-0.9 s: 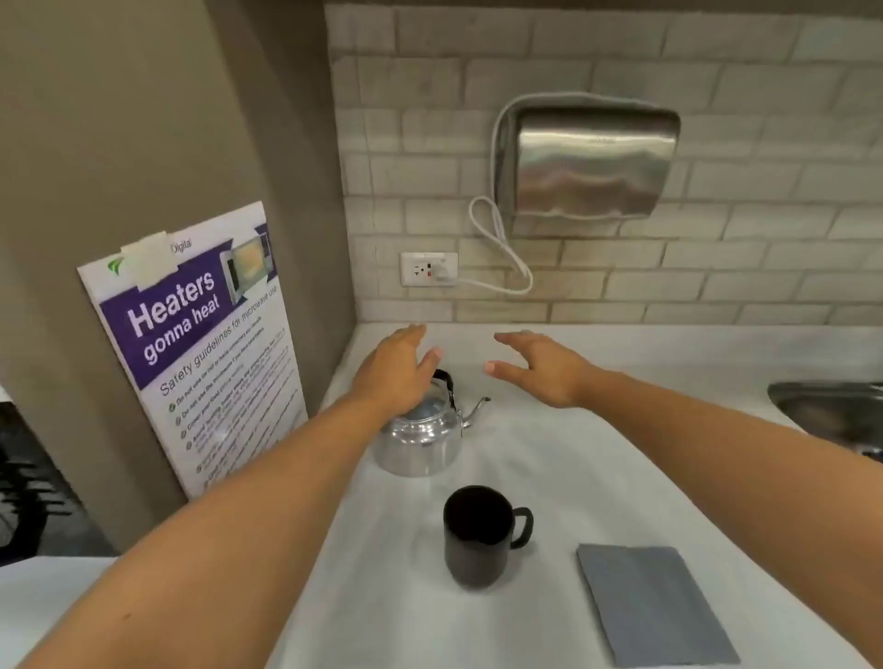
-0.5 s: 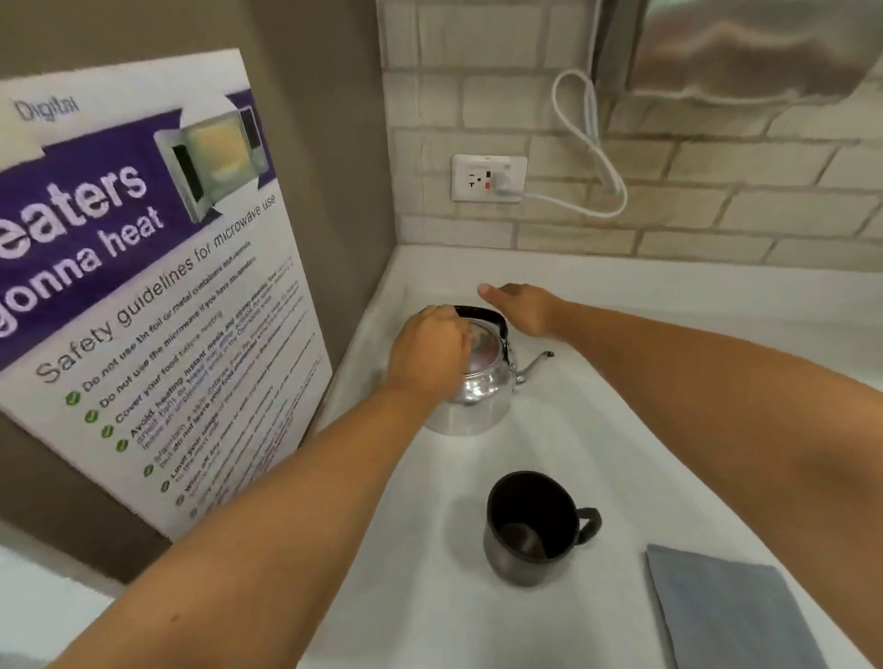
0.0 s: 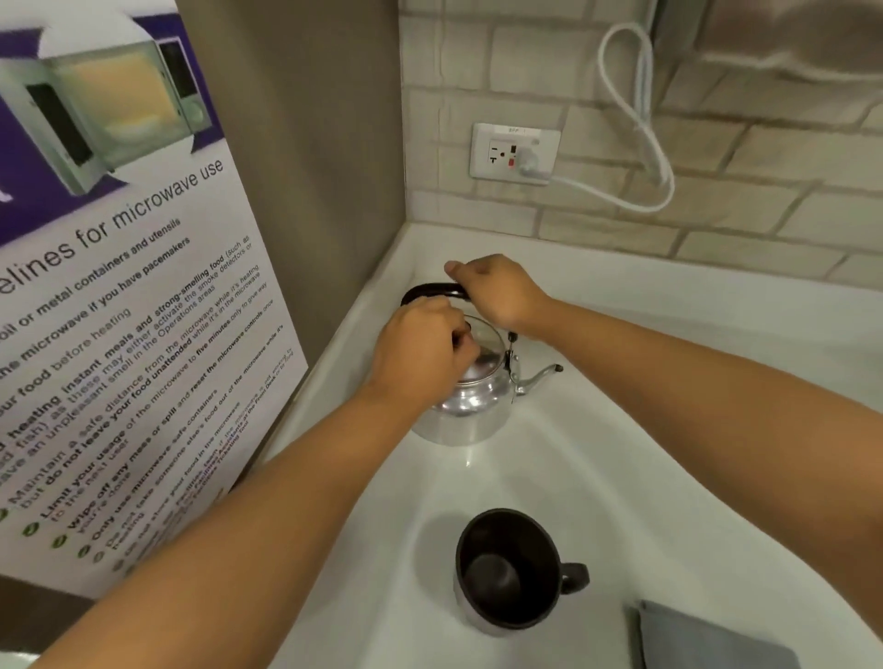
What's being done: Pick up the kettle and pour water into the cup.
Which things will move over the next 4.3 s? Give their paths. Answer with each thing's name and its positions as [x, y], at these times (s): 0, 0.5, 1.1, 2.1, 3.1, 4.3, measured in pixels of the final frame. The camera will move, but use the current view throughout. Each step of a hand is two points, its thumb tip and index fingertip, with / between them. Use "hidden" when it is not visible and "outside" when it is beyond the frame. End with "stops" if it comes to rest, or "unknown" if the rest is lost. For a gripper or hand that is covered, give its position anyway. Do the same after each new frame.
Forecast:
silver kettle with black handle: [465, 386] [456, 374] [417, 453] [410, 531] [401, 488] [415, 477]
dark brown mug: [508, 571] [508, 571] [508, 571] [558, 507] stops
left hand: [463, 334]/[458, 340] [406, 234]/[425, 271] [382, 257]/[370, 313] [446, 281]/[416, 347] [510, 255]/[461, 300] [516, 266]/[465, 314]
right hand: [450, 261]/[482, 294] [451, 227]/[481, 264] [588, 456]/[590, 500] [620, 440]/[636, 505] stops

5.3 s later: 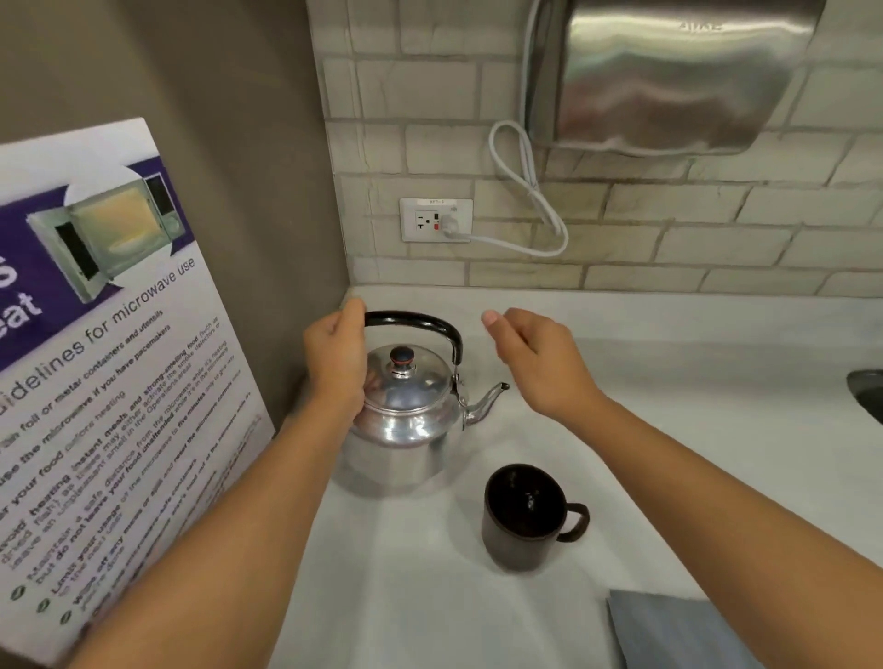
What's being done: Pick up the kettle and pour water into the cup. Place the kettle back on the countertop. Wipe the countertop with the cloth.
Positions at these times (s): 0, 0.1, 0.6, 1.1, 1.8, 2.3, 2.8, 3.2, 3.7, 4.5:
gray folded cloth: [676, 636] [676, 636] [676, 636] [676, 636] [676, 636] [699, 648] [610, 484] [633, 569] [442, 609] [408, 554]
left hand: [360, 309]/[350, 340] [366, 316]/[355, 346] [373, 341]/[365, 365] [396, 312]/[364, 356] [386, 295]/[367, 339] [430, 553]/[416, 512] [442, 562]/[423, 511] [442, 562]/[421, 512] [422, 596]/[432, 547] [448, 585]/[437, 529]
right hand: [489, 313]/[514, 356] [456, 305]/[475, 337] [421, 340]/[446, 362] [429, 324]/[443, 348] [455, 315]/[470, 335] [649, 619]/[648, 585] [566, 512]/[559, 470] [596, 614]/[589, 546] outside/[406, 605] [592, 664]/[592, 587]

